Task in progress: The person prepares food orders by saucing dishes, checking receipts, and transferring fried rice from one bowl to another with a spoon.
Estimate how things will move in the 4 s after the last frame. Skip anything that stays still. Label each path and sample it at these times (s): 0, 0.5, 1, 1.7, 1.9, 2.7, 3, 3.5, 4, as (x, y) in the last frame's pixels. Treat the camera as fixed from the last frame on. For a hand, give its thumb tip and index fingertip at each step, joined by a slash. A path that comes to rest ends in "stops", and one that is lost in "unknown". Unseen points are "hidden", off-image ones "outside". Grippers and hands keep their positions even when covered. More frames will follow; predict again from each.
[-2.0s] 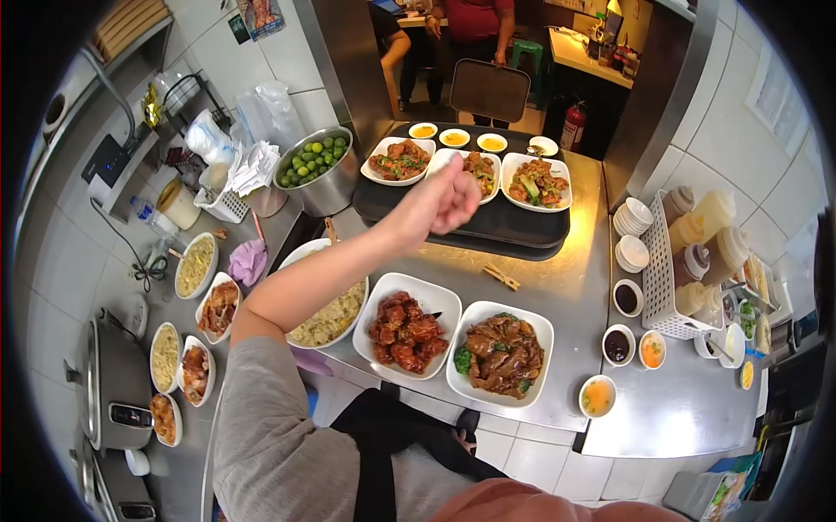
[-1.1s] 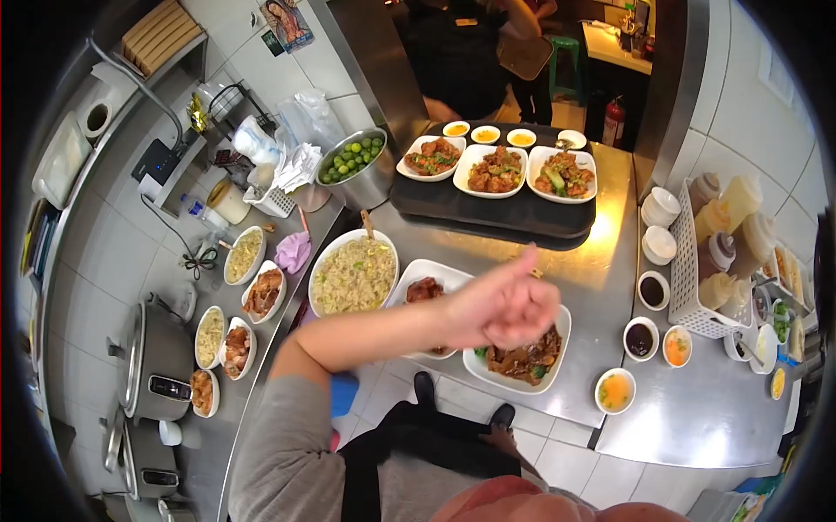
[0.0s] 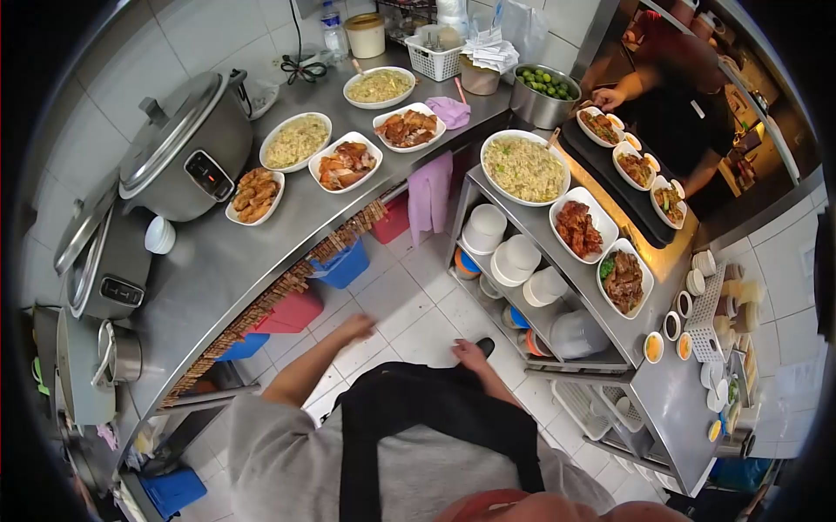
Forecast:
oval bowl of fried rice: (295, 141) (295, 141) (295, 141) (299, 123) (303, 100) (669, 220) (679, 226) stops
wooden clothespins: (627, 235) (627, 235) (627, 235) (627, 235) (627, 235) (668, 326) (682, 332) (626, 192) (315, 127)
left hand: (376, 320)/(374, 327) (533, 263)/(535, 268) (293, 155)/(297, 156) (289, 149)/(298, 148) (291, 132)/(299, 131) (650, 218)/(649, 226) (662, 229)/(659, 237) (613, 204)/(616, 199) (326, 98)/(312, 93)
right hand: (452, 348)/(456, 343) (524, 297)/(519, 291) (488, 219)/(476, 212) (505, 203)/(496, 204) (584, 203)/(576, 200) (671, 330)/(674, 324) (680, 339)/(683, 334) (632, 224)/(637, 204) (624, 203)/(630, 186)

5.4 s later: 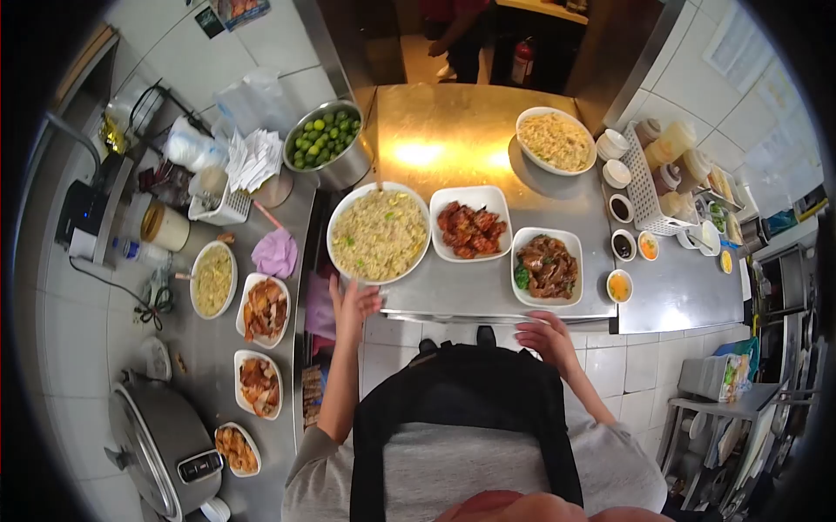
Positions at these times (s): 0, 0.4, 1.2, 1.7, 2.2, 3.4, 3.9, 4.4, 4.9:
oval bowl of fried rice: (555, 140) (555, 140) (560, 145) (554, 129) (234, 297) (197, 368) stops
left hand: (362, 285)/(340, 276) (404, 296)/(397, 289) (426, 319)/(421, 299) (373, 372)/(362, 356) (287, 387)/(274, 368) (276, 279)/(239, 245) (283, 309)/(256, 293) (267, 282)/(242, 267) (259, 284)/(233, 269)
right hand: (537, 321)/(536, 312) (569, 275)/(574, 263) (579, 175)/(574, 173) (574, 155)/(566, 145) (268, 287)/(262, 283) (225, 268)/(234, 266) unknown

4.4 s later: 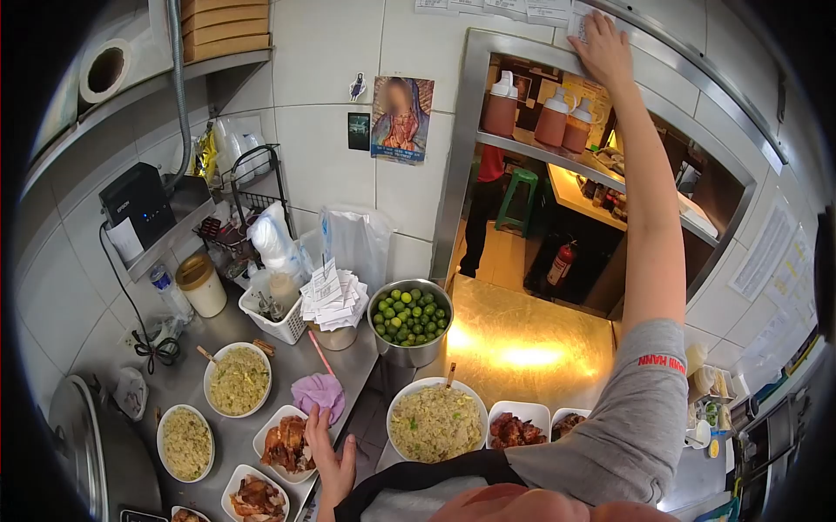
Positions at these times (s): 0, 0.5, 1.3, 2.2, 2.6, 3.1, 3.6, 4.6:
large round bowl of fried rice: (436, 422) (436, 422) (436, 422) (464, 393) (467, 386) (473, 376) stops
square dish of red glazed meat: (519, 429) (519, 429) (519, 429) (519, 429) (530, 428) (540, 399) stops
square dish of beef and broccoli: (568, 424) (568, 424) (568, 424) (584, 414) stops
left hand: (349, 437)/(326, 412) (335, 433)/(310, 407) (362, 460)/(341, 430) (443, 422)/(423, 400) (446, 412)/(429, 391) (448, 423)/(427, 407) (368, 481)/(364, 464) (354, 475)/(348, 451)
right hand: (572, 36)/(583, 12) (545, 14)/(543, 12) (610, 266)/(610, 222) (582, 435)/(585, 433) (542, 454)/(536, 448) (545, 448)/(534, 454) (489, 359)/(482, 343) (454, 99)/(467, 59)

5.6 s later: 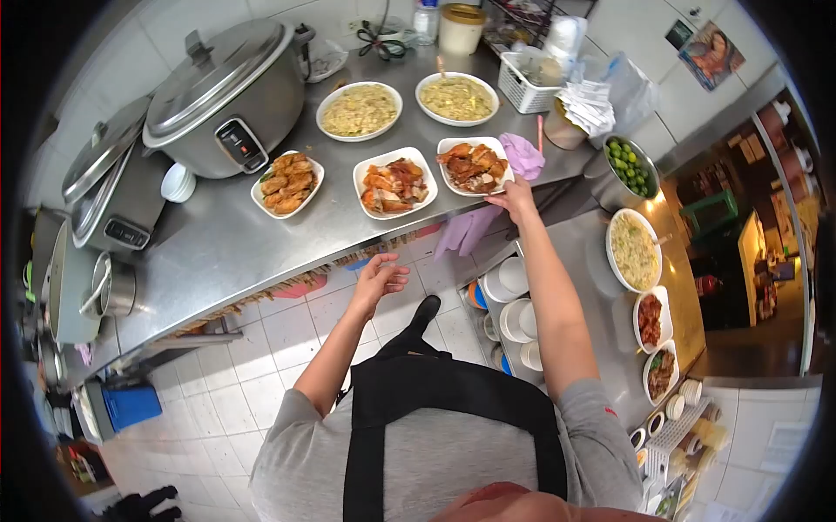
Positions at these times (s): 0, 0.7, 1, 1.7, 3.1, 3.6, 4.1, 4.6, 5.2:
square plate of roast chicken: (474, 167) (602, 359) stops
squeeze bottle of dark sauce: (701, 456) (701, 456) (701, 456) (701, 456) (636, 400) (641, 406) (634, 389) (635, 400) (687, 464)
left hand: (396, 264)/(399, 258) (572, 356)/(573, 336) (573, 369)/(580, 342) (580, 376)/(579, 350) (601, 300)/(603, 295) (597, 299)/(600, 295) (596, 302)/(599, 298) (589, 305)/(593, 302) (592, 313)/(593, 302)
right hand: (504, 184)/(500, 174) (600, 393)/(608, 382) (600, 400)/(611, 392) (660, 430)/(661, 439) (622, 393)/(636, 385) (627, 402)/(641, 395) (626, 382)/(633, 376) (624, 397)/(636, 390) (693, 462)/(701, 462)

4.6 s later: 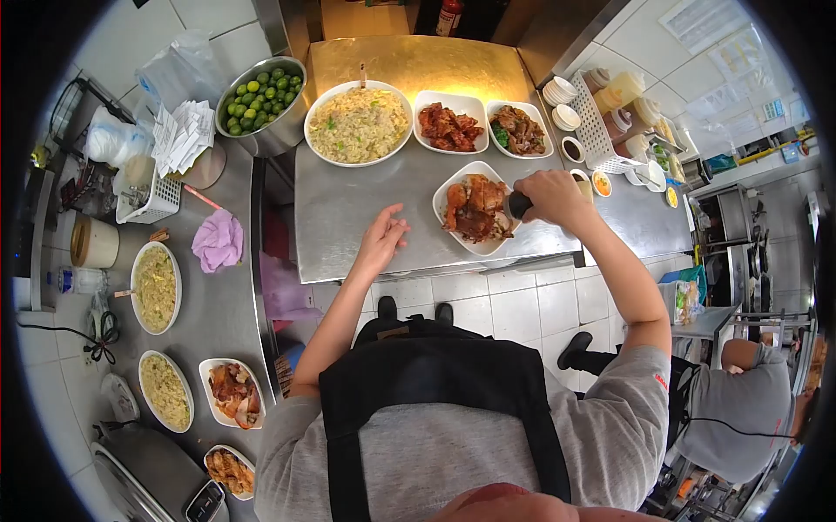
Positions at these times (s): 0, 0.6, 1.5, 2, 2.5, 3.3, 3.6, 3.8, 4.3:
squeeze bottle of dark sauce: (542, 198) (655, 152) (643, 120) stops
squeeze bottle of reddish-brown sauce: hidden (675, 153) (674, 155) (557, 220) (534, 191) (569, 210) (690, 162) (651, 149) hidden
left hand: (403, 221)/(403, 207) (414, 222)/(402, 209) (415, 264)/(400, 247) (404, 292)/(396, 269) (385, 305)/(375, 285) (445, 276)/(430, 257) (482, 252)/(446, 234) (480, 251)/(447, 232) (435, 281)/(414, 265)
right hand: (531, 215)/(531, 195) (655, 153)/(661, 139) (665, 150)/(672, 140) (547, 236)/(542, 214) (530, 209)/(523, 190) (566, 199)/(555, 178) (677, 152)/(689, 154) (647, 144)/(665, 146) (526, 216)/(520, 200)

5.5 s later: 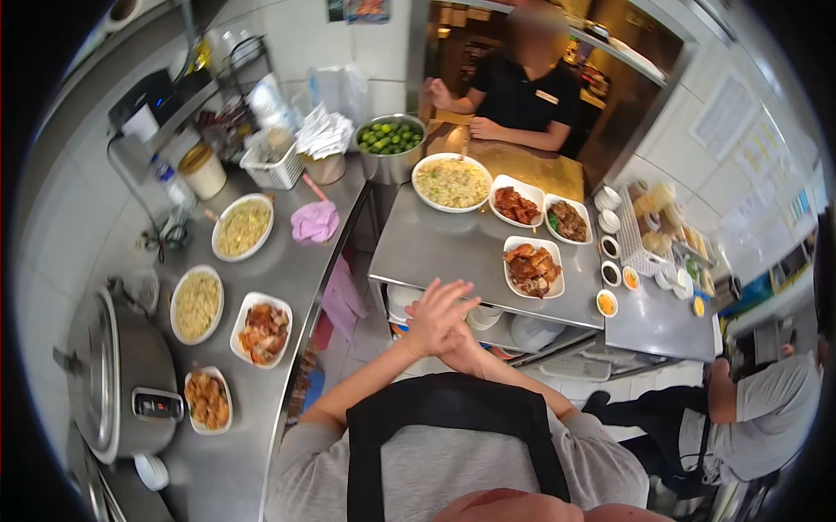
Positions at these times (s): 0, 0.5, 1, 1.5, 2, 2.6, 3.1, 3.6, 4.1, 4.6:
left hand: (471, 333)/(475, 297) (325, 346)/(329, 334) (335, 327)/(346, 335) (326, 334)/(319, 327) (268, 375)/(272, 370) (264, 368)/(263, 367) (267, 362)/(265, 360) (265, 361)/(257, 361) stops
right hand: (453, 304)/(422, 299) (451, 320)/(436, 319) (441, 306)/(429, 296) (556, 290)/(551, 281) (559, 287)/(561, 277) (564, 293)/(568, 282) stops

